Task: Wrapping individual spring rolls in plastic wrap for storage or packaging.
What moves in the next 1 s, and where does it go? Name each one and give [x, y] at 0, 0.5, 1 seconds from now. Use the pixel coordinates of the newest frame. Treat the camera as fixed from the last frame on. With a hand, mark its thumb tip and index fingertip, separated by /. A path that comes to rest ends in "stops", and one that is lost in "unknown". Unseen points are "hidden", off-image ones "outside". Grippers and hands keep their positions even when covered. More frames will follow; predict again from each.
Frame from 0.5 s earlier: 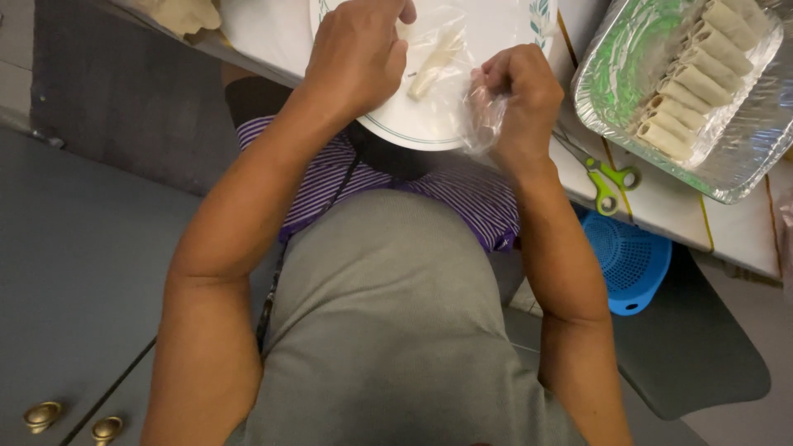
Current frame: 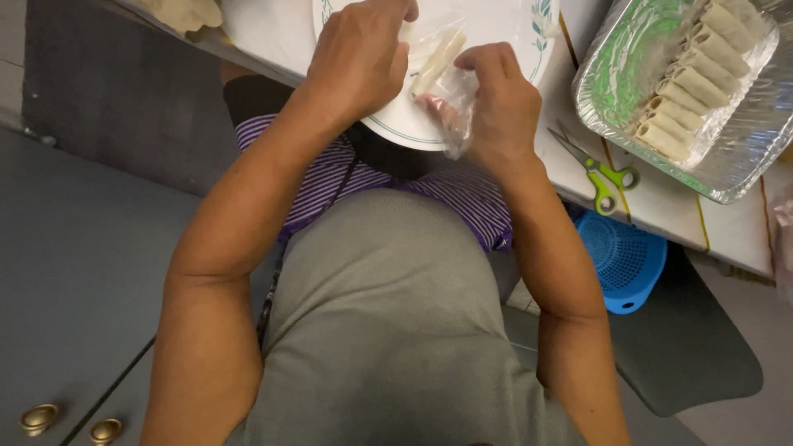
left hand: [396, 46]/[405, 20] [434, 158]/[432, 119] [435, 139]/[432, 151]
right hand: [422, 98]/[463, 68] [417, 92]/[457, 79] [429, 89]/[460, 85]

